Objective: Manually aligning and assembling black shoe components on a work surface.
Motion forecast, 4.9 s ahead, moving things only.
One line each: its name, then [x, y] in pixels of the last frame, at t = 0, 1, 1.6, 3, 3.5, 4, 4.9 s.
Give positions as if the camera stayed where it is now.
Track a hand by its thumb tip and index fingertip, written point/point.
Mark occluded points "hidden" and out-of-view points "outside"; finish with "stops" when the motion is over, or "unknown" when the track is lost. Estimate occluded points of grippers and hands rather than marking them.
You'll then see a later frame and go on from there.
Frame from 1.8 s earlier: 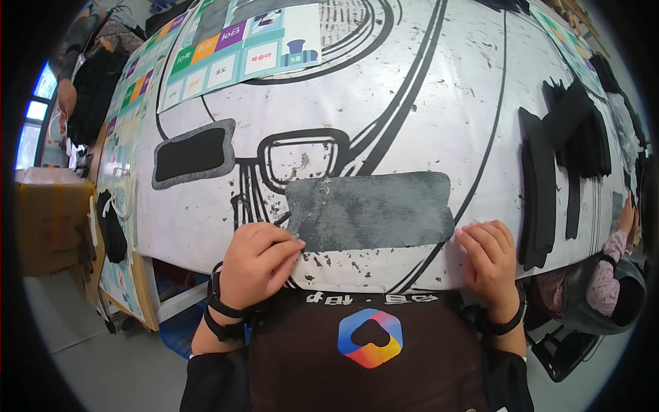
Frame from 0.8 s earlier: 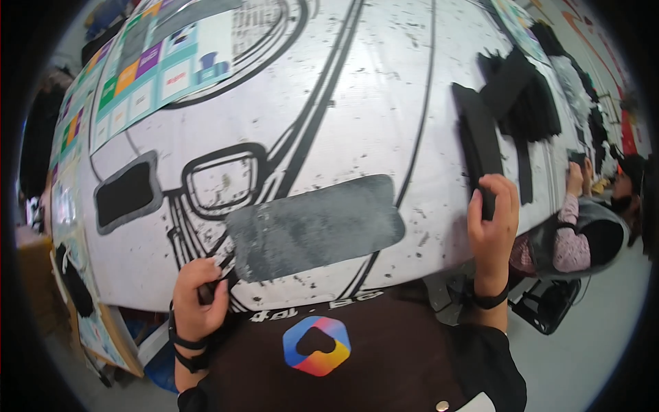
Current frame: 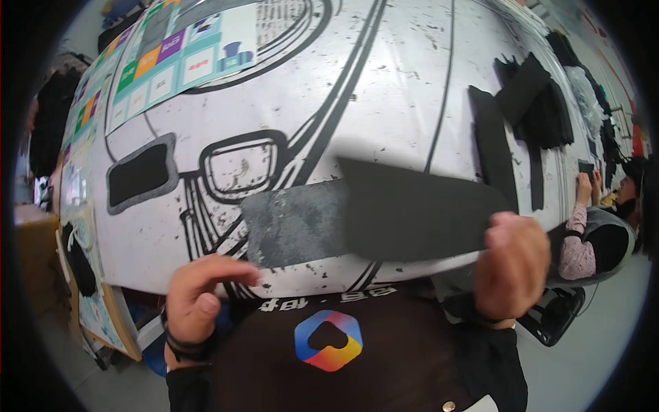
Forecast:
black foam shoe piece: [422, 212] [346, 229] [406, 207] [400, 221] [394, 207] [395, 215] [398, 253]
colorful printed board: hidden hidden outside hidden [76, 121] [83, 125] [83, 125]
colorful printed board with gray fabric pieces: [180, 51] [180, 51] [180, 51] [180, 51] [180, 51] [184, 43] [115, 46]
left hand: [211, 302]/[240, 264] [276, 265]/[264, 252] [234, 9]/[249, 22] [58, 98]/[57, 90] [73, 124]/[76, 133] [141, 73]/[142, 83] [77, 135]/[73, 126]
right hand: [491, 237]/[490, 230] [427, 225]/[430, 220] [465, 218]/[483, 211] [462, 226]/[478, 215] [462, 218]/[478, 208] [465, 222]/[482, 212] [459, 237]/[478, 227]

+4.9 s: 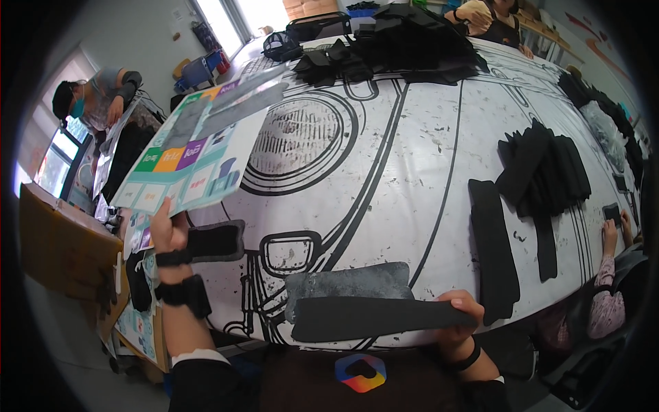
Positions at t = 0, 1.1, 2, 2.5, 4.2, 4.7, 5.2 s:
black foam shoe piece: [381, 317] [420, 263] [364, 311] [347, 316] [335, 302] stops
colorful printed board with gray fabric pieces: [198, 142] [506, 64] [492, 102] stops
left hand: [166, 196]/[162, 187] [484, 49]/[478, 58] [293, 340]/[292, 321] [295, 339]/[288, 333] [281, 317]/[270, 320] stops
right hand: [440, 310]/[455, 301] [451, 302]/[464, 294] [420, 321]/[418, 312] [409, 315]/[416, 312] [400, 311]/[405, 314] stops

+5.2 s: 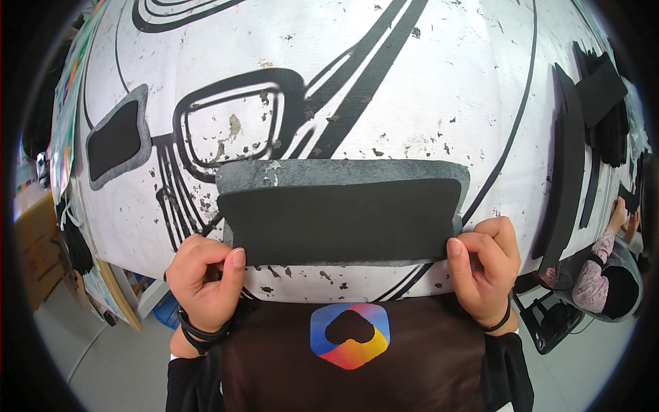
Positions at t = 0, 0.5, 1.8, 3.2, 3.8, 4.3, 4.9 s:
gray mottled fabric piece: [344, 210] [344, 210] [344, 210] [344, 210] [344, 210] [339, 327] [312, 326]
black foam shoe piece: [341, 221] [343, 220] [333, 213] [337, 218] [326, 235] [336, 332] [309, 349]
left hand: [238, 249]/[229, 259] [250, 245]/[238, 258] [251, 235]/[240, 251] [239, 242]/[210, 235] [329, 278]/[300, 189] [262, 316]/[271, 309] [218, 306]/[212, 319]
right hand: [450, 243]/[456, 246] [460, 244]/[466, 249] [455, 239]/[462, 244] [450, 235]/[485, 237] [361, 260]/[380, 182] [448, 307]/[439, 300] [470, 314]/[468, 329]

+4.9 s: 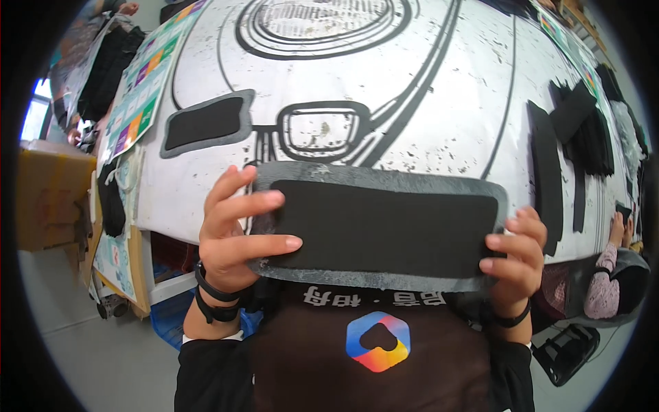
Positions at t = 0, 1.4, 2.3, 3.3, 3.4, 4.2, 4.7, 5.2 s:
gray mottled fabric piece: [379, 227] [226, 122] [230, 127] [198, 128] stops
black foam shoe piece: [381, 229] [233, 118] [233, 124] [198, 127] stops
left hand: [291, 239]/[294, 234] [172, 134]/[169, 126] [173, 138]/[169, 127] [171, 86]/[175, 67] [209, 71]/[213, 55] [351, 154]/[364, 129] [367, 174]/[382, 124] [386, 215]/[409, 150]
right hand: [483, 258]/[483, 263] [250, 113]/[266, 118] [248, 116]/[260, 114] [446, 83]/[438, 90] [450, 81]/[442, 88] [408, 137]/[407, 134] [408, 146]/[409, 139] [406, 143]/[407, 136]

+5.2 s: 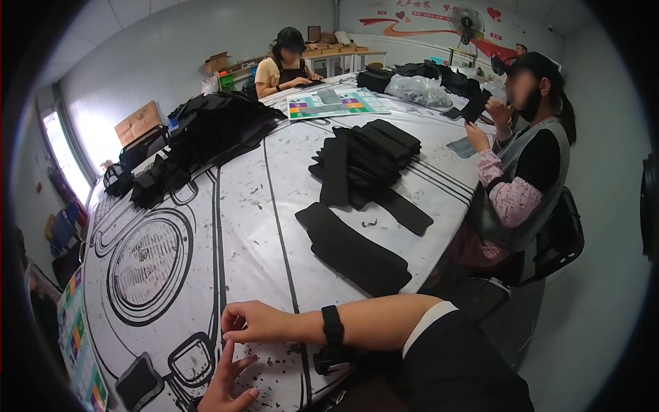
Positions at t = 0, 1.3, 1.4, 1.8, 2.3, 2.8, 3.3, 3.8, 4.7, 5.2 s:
left hand: [251, 385]/[230, 342] [251, 386]/[235, 345] [253, 388]/[234, 344] [254, 387]/[235, 346] [251, 386]/[233, 344] [255, 391]/[236, 346] [258, 379]/[240, 335] [250, 375]/[234, 337] [253, 385]/[242, 351] [251, 385]/[240, 350]

